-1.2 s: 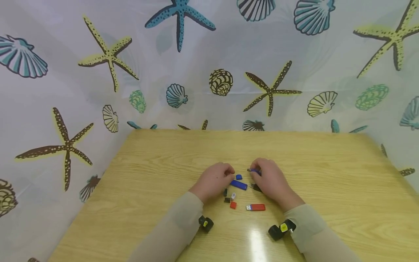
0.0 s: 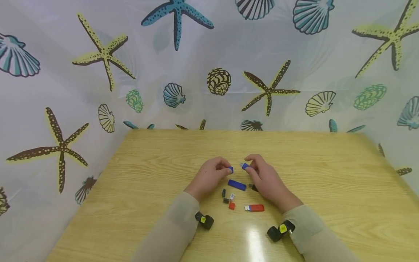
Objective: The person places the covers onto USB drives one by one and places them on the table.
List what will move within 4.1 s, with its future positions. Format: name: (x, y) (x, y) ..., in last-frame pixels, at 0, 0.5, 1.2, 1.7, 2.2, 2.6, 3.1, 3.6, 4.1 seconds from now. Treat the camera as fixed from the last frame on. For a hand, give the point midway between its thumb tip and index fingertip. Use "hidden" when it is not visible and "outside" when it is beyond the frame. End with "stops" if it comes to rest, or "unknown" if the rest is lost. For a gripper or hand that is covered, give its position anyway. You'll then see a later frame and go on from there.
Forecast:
blue USB drive: (246, 167) (243, 168) (240, 171) (240, 171) (239, 172) (238, 173) stops
right hand: (245, 162) (243, 165) (240, 166) (240, 167) (239, 168) (239, 169) (238, 169) stops

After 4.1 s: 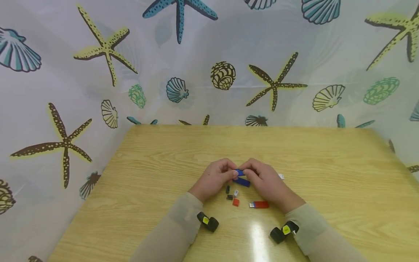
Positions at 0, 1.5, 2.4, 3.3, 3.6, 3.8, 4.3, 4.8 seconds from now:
blue USB drive: (242, 172) (252, 168) (254, 168) (254, 172) stops
blue USB cap: (236, 172) (248, 167) stops
left hand: (237, 169) (234, 167) (233, 169) (231, 178) (232, 184) (231, 186) (232, 189) (232, 190)
right hand: (240, 168) (251, 162) stops

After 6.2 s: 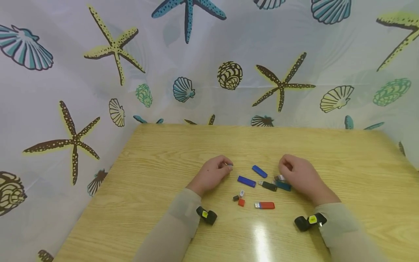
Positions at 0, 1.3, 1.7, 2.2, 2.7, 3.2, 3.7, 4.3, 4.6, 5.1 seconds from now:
teal USB drive: (283, 186) (278, 182) (274, 174) (270, 166) (257, 168) (253, 169) stops
teal USB cap: (230, 164) (229, 162) (231, 163) (234, 165) (237, 167) (240, 169) (243, 171) (244, 173) (244, 173) (248, 172)
left hand: (232, 164) (232, 162) (233, 163) (236, 164) (237, 165) (241, 167) (243, 169) (243, 172) (243, 172) (241, 166)
right hand: (277, 166) (275, 180) (270, 172) (268, 160) (256, 164) (253, 167) (252, 168) (251, 170) (251, 170) (254, 166)

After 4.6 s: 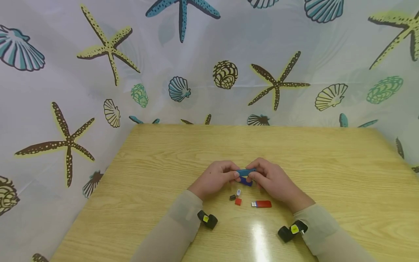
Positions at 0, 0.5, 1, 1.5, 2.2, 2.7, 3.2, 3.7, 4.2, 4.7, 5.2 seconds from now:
white USB cap: (238, 192) (238, 192) (238, 192) (238, 192) (239, 191) (237, 185) stops
left hand: (240, 172) (237, 165) (237, 168) (239, 182) (240, 189) (239, 183) stops
right hand: (247, 170) (250, 165) (251, 166) (255, 163) (257, 162) (257, 161) (260, 161) (263, 160) (267, 166) (268, 169) (268, 171)

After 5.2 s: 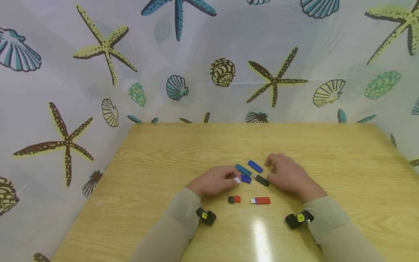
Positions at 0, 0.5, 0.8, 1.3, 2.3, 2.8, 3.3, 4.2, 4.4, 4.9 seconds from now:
white USB drive: (275, 170) (279, 173) (279, 172) (269, 159) (248, 170) stops
white USB cap: (237, 180) (237, 180) (237, 180) (236, 176) (237, 174) (237, 174) (237, 173) (241, 172) (241, 172) (239, 169)
left hand: (239, 179) (239, 179) (239, 179) (238, 177) (238, 173) (239, 173) (239, 173) (242, 170) stops
right hand: (267, 168) (271, 169) (272, 169) (260, 156) (244, 167) (246, 169) (247, 169) (250, 168) (250, 168) (246, 169)

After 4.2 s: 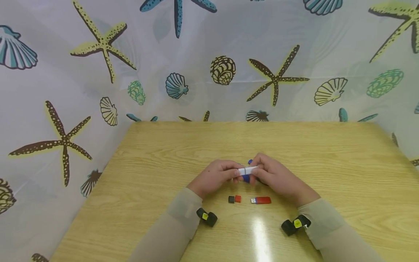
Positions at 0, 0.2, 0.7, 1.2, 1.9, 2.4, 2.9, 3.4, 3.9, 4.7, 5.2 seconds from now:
white USB drive: (251, 170) (251, 170) (249, 170) (249, 173) (261, 157) (265, 158) stops
white USB cap: (242, 172) (242, 172) (239, 169) (241, 173) (253, 156) (257, 160) stops
black USB cap: (231, 199) (231, 199) (231, 199) (231, 199) (231, 199) (231, 199) (231, 199) (232, 194) (232, 190) (232, 180) (232, 179)
left hand: (242, 170) (243, 170) (241, 167) (241, 171) (238, 167) (236, 167) (237, 171) (233, 195) (232, 190) (234, 181) (234, 181)
right hand: (250, 167) (250, 167) (247, 169) (245, 172) (261, 155) (265, 154) (266, 154) (265, 155) (263, 156) (260, 166) (258, 172)

